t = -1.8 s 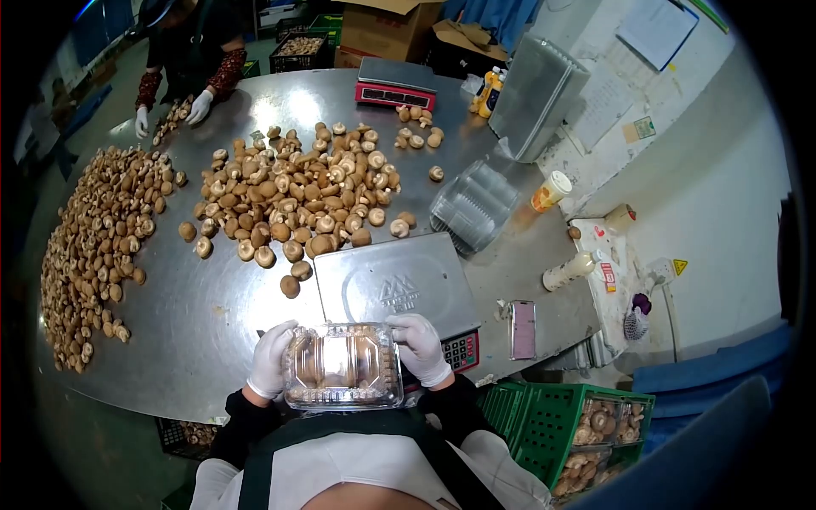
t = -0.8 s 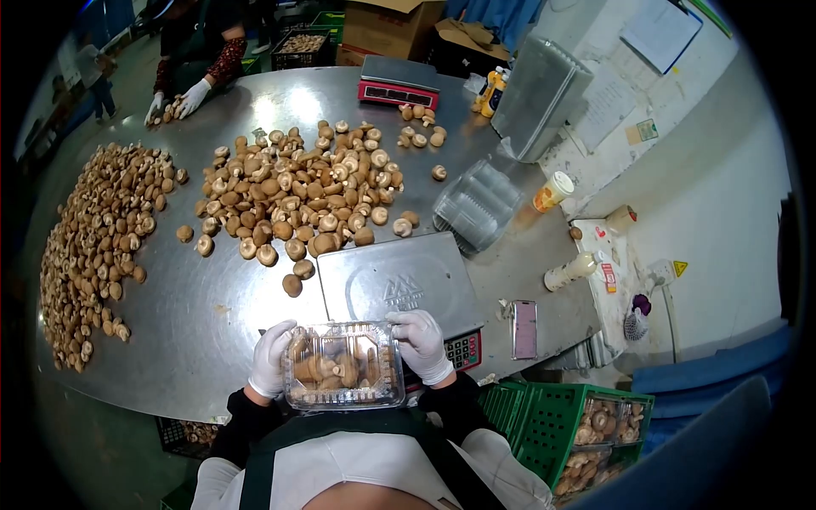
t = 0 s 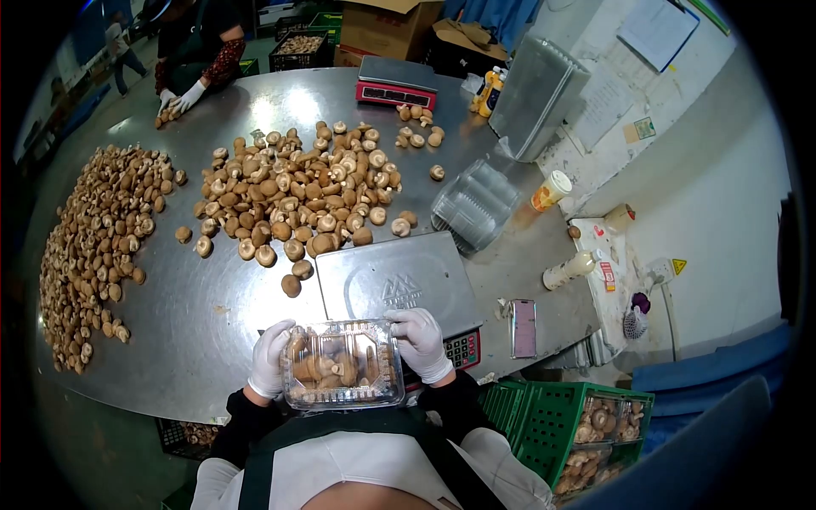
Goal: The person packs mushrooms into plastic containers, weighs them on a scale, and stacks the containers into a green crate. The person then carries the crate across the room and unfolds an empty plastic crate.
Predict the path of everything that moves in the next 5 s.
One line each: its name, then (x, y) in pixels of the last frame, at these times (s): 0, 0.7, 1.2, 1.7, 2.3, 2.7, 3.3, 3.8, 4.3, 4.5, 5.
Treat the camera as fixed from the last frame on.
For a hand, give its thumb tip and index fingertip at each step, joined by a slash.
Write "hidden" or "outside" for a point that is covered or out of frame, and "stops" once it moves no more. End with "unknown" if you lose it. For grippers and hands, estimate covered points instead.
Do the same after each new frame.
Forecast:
right hand: (390, 336)/(394, 330) (389, 334)/(395, 330) (389, 334)/(391, 331) (390, 334)/(391, 330) (391, 336)/(392, 330) (390, 339)/(392, 335) (387, 346)/(391, 342) (380, 351)/(383, 346) (378, 348)/(383, 343) stops

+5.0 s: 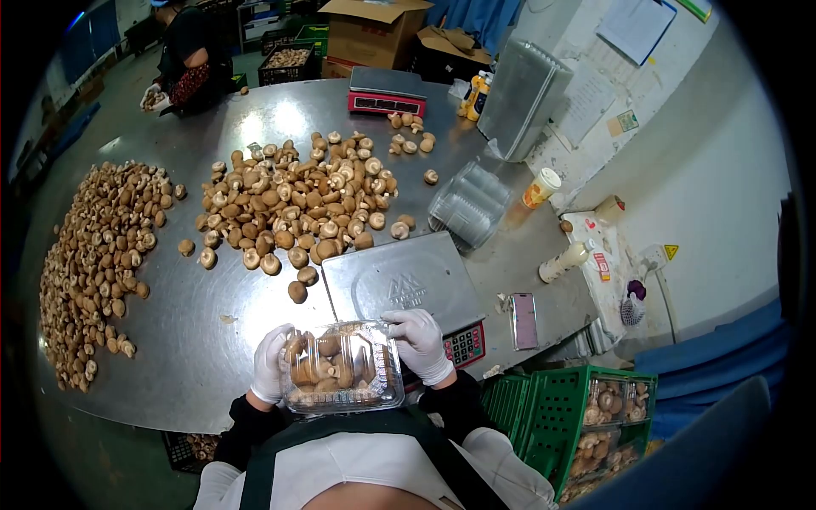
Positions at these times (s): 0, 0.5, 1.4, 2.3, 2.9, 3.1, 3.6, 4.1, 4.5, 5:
clear plastic clamshell container of mushrooms: (342, 366) (326, 337) (607, 470) (630, 444) hidden hidden hidden hidden hidden hidden
clear plastic clamshell container: hidden hidden hidden hidden (473, 199) (469, 202) (485, 207) (428, 294) (435, 306) (435, 306)
left hand: (303, 358)/(288, 336) (306, 372)/(284, 325) (406, 415)/(428, 380) (426, 387)/(434, 360) (264, 383)/(249, 367) (261, 389)/(249, 377) (260, 385)/(251, 373) (217, 334)/(198, 319) (193, 259)/(175, 242) (234, 270)/(229, 243)
right hand: (389, 337)/(393, 333) (391, 341)/(392, 332) (624, 491)/(630, 478) (674, 406)/(689, 404) (448, 208)/(450, 207) (446, 216)/(448, 218) (519, 202)/(517, 200) (428, 328)/(429, 321) (271, 310)/(267, 293) (240, 268)/(246, 237)

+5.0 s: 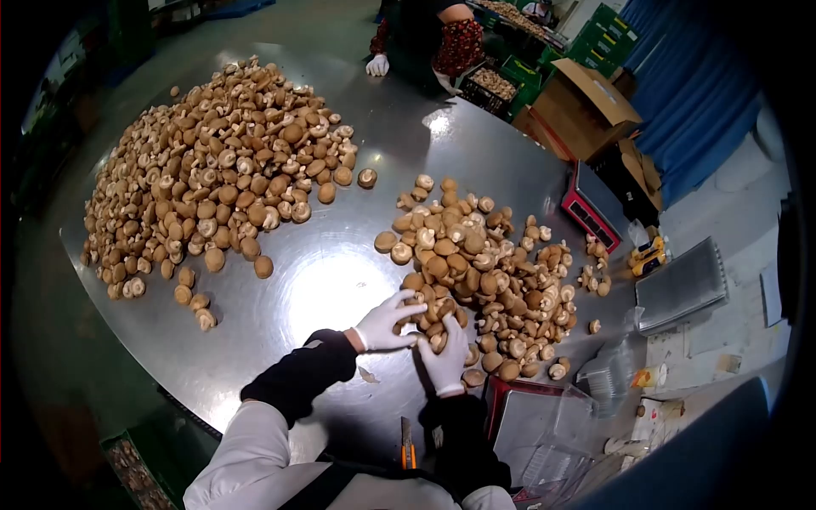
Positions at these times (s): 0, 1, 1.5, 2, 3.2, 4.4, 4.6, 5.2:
handful of brown mushrooms: (431, 319) (419, 355) (413, 354) (503, 420) (555, 465) stops
brown mushroom with stem: hidden (338, 306) (338, 306) (338, 306) (338, 306) (315, 273) (329, 306) outside
left hand: (415, 341)/(425, 308) (409, 387)/(436, 337) (412, 377)/(426, 331) (514, 466)/(537, 398) (565, 477)/(572, 459) (326, 270)/(322, 262) (337, 297)/(330, 291) outside/(525, 498)
right hand: (421, 341)/(448, 316) (410, 380)/(448, 340) (411, 379)/(438, 344) (509, 466)/(548, 433) (586, 461)/(599, 447) (590, 492)/(594, 484) (583, 496)/(585, 488) outside/(543, 498)

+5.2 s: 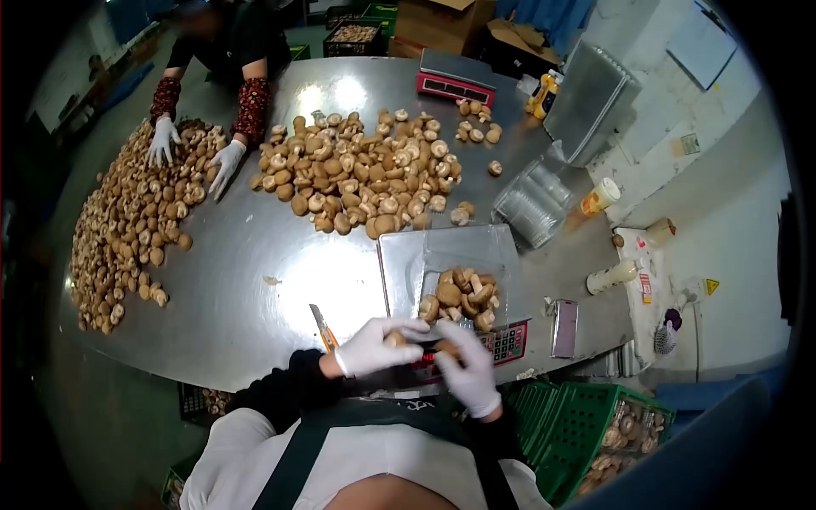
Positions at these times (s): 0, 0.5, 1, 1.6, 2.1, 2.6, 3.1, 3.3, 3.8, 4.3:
clear plastic clamshell container: (462, 293) (468, 292) (457, 290) (457, 290) (457, 290) (457, 290) (457, 290) (457, 290) (440, 287) (436, 296)
large round brown mushroom: hidden hidden (384, 224) (378, 219) (379, 216) (379, 234) (427, 265) stops
small brown mushroom: hidden hidden hidden hidden hidden hidden (425, 304) (425, 304) (376, 284) (373, 287)
left hand: (417, 352)/(424, 332) (448, 294)/(447, 259) (360, 238)/(355, 221) (372, 236)/(386, 214) (379, 230)/(378, 214) (379, 242)/(378, 226) (404, 264)/(406, 246) (396, 291)/(393, 271) (381, 293)/(390, 298) (388, 319)/(384, 310)
right hand: (440, 355)/(445, 326) (488, 325)/(502, 295) (531, 327)/(539, 309) (524, 336)/(532, 320) (521, 327)/(527, 307) (519, 325)/(524, 306) (524, 326)/(530, 308) (526, 293)/(528, 277) (496, 295)/(500, 272) (475, 332)/(476, 323)

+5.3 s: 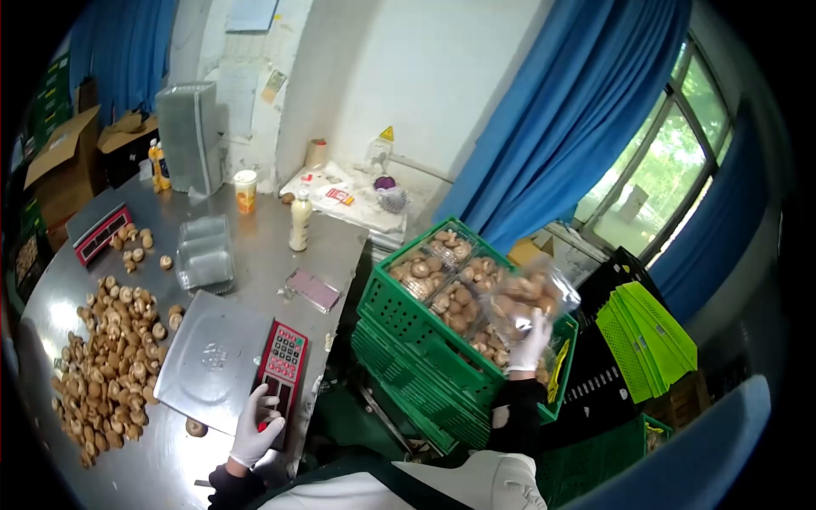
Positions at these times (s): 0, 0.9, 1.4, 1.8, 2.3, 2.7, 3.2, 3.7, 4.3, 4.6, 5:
green plastic crate of packed mushrooms: (469, 319) (469, 319) (493, 331) (520, 354) outside outside hidden outside outside outside outside
left hand: (280, 423)/(265, 387) (411, 265)/(410, 243) (460, 232)/(458, 235) (488, 230)/(483, 235) (574, 429)/(569, 434) outside unknown
right hand: (537, 311)/(538, 312) (571, 342)/(583, 338) (562, 365)/(557, 365) (579, 415)/(575, 416) outside unknown

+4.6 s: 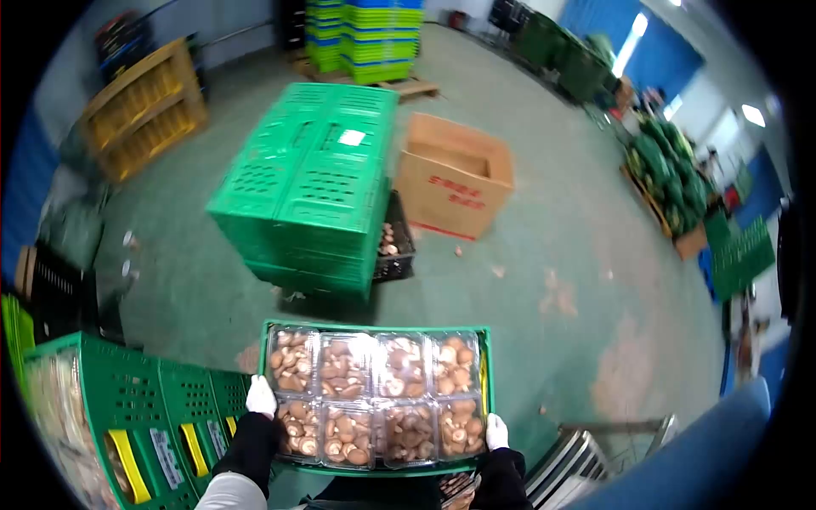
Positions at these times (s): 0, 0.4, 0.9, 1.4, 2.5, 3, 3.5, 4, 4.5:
green plastic crate of packed mushrooms: (375, 399) (396, 394) (409, 390) (406, 391) (380, 387) (372, 393) (387, 390) (357, 412) (319, 463)
left hand: (261, 377)/(260, 379) (265, 382)/(264, 388) (288, 398)/(283, 408) (285, 412)/(280, 422) (267, 436)/(247, 445) (261, 436)/(252, 436) (288, 436)/(266, 433) (266, 461)/(264, 449) outside
right hand: (490, 415)/(492, 411) (494, 431)/(503, 418) (498, 419)/(508, 403) (507, 396)/(501, 394) (472, 359)/(465, 365) (460, 369)/(447, 375) (490, 371)/(483, 375) (409, 373)/(407, 361) (279, 448)/(270, 439)

